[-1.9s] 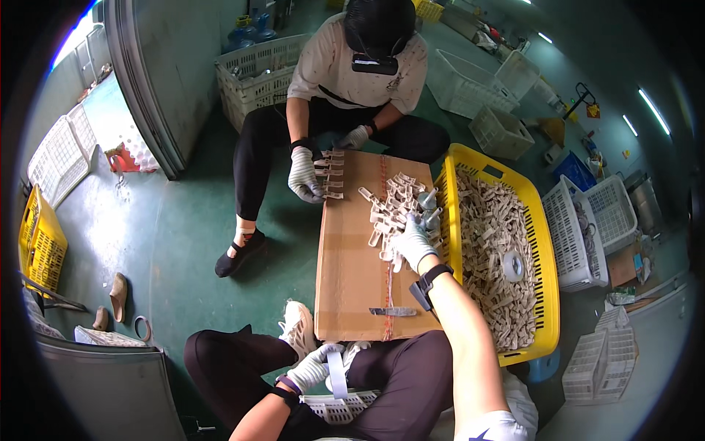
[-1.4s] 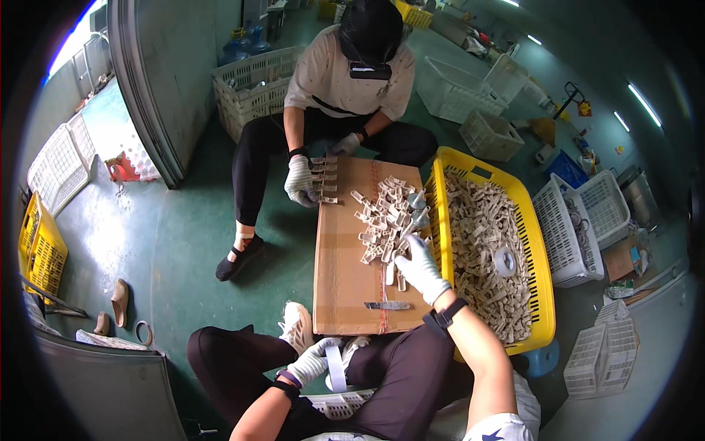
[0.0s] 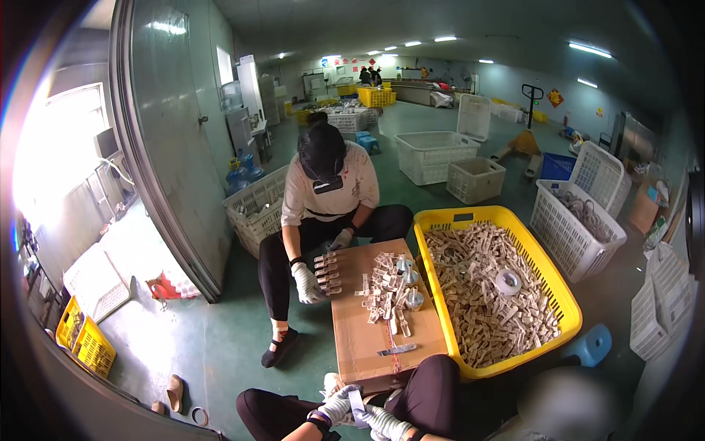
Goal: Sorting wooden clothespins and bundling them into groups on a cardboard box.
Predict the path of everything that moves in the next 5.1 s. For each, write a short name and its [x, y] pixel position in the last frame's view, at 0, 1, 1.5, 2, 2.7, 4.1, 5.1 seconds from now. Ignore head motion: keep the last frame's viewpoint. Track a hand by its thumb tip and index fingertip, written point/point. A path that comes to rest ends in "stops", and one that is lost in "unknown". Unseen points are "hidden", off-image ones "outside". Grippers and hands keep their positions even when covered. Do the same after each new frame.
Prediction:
right hand: [360, 415]/[356, 413] [365, 412]/[364, 411] [409, 356]/[406, 349] [404, 352]/[404, 349] [401, 352]/[401, 348] [399, 352]/[401, 347] [401, 351]/[403, 343]

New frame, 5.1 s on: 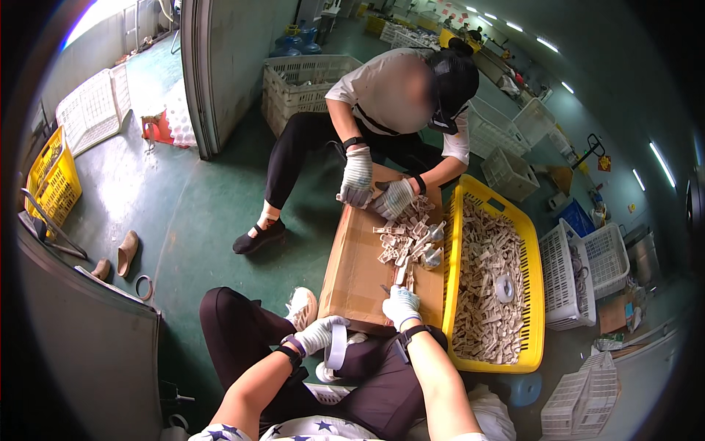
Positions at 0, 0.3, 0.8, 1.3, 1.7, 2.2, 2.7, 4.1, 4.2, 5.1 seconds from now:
white tape roll: [337, 345] [336, 346] [336, 345] [338, 344] [338, 345] [337, 345] [338, 345] [333, 356] [322, 355] [330, 342]
metal utility knife: [388, 292] [387, 291] [386, 291] [386, 291] [388, 292] [387, 301] [386, 310] hidden hidden [349, 308]
left hand: [346, 323]/[348, 325] [345, 322]/[348, 325] [346, 323]/[349, 324] [346, 324]/[349, 325] [348, 326]/[350, 327] [346, 335]/[351, 327] [347, 334]/[351, 325] [334, 350]/[343, 340] [319, 346]/[331, 338] [341, 326]/[338, 318]
right hand: [394, 301]/[398, 293] [394, 301]/[398, 293] [394, 301]/[398, 292] [394, 301]/[398, 293] [394, 301]/[397, 293] [392, 302]/[398, 295] [390, 319]/[392, 312] [346, 312]/[347, 312] [340, 313]/[340, 312] [378, 317]/[378, 315]

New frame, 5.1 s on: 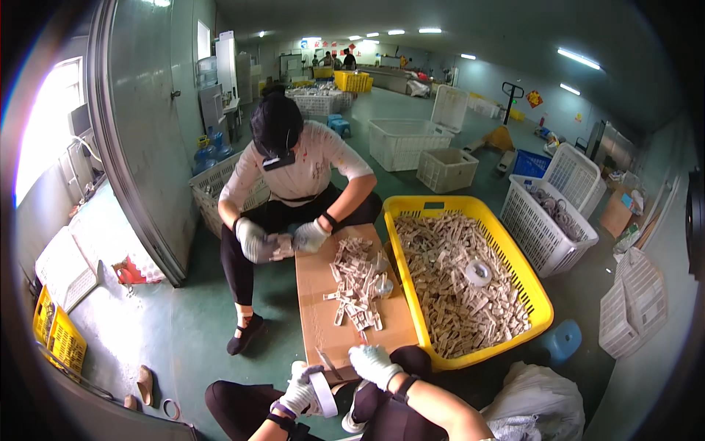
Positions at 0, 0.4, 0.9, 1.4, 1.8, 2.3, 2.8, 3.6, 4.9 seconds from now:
white tape roll: [322, 394] [325, 390] [322, 373] [322, 415] [298, 427] outside [351, 395] [335, 390] [333, 409]
metal utility knife: [325, 361] [312, 366] [297, 328] [250, 298] [200, 288] [120, 263] [303, 255] [296, 267] [304, 379]
left hand: [325, 377]/[321, 372] [326, 383]/[323, 367] [306, 337]/[307, 330] [255, 297]/[248, 284] [145, 360]/[130, 343] [121, 254]/[115, 233] [310, 250]/[305, 244] [301, 262]/[298, 269] [316, 387]/[314, 377]
right hand: [355, 358]/[356, 356] [329, 383]/[327, 387] [323, 393]/[316, 387] outside outside outside [353, 418]/[341, 407] [338, 407]/[326, 396] [328, 407]/[323, 411]

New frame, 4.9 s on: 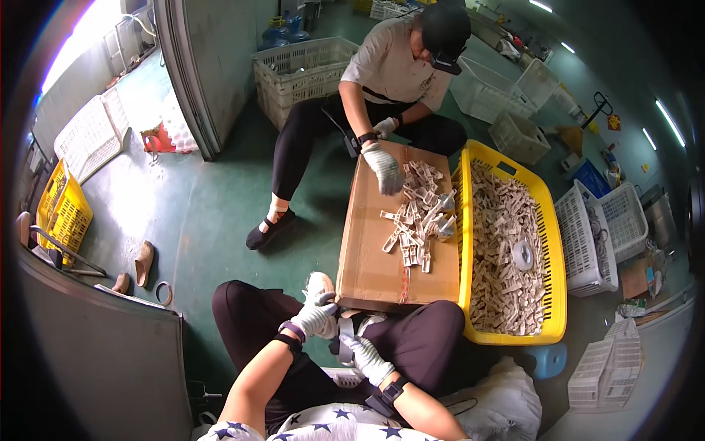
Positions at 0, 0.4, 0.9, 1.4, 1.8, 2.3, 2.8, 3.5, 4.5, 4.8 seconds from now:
metal utility knife: [325, 298] [327, 300] [331, 301] [328, 305] [337, 307] [339, 312] [341, 313] [345, 307] stops
left hand: [335, 311]/[335, 299] [337, 310]/[336, 297] [343, 311]/[345, 305] [331, 315]/[334, 309] [338, 326]/[352, 312] [338, 329]/[353, 319] [343, 318]/[349, 316] [343, 327]/[357, 313] [343, 313]/[350, 308] [349, 311]/[353, 310]
right hand: [344, 340]/[336, 341] [344, 336]/[337, 338] [344, 330]/[339, 330] [340, 329]/[332, 327] [342, 329]/[334, 328] [343, 329]/[334, 333] [345, 337]/[337, 334] [349, 336]/[340, 333] [350, 329]/[339, 336] [354, 329]/[341, 337]

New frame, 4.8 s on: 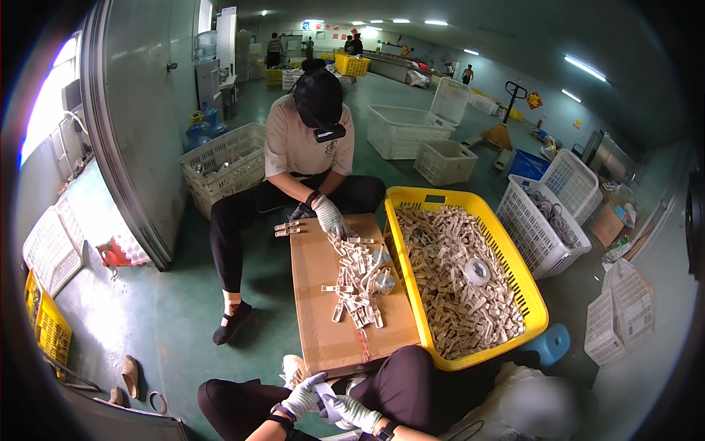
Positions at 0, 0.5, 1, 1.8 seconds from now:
right hand: [329, 398]/[321, 408] [327, 398]/[321, 409] [328, 402]/[324, 408] [357, 377]/[357, 377]

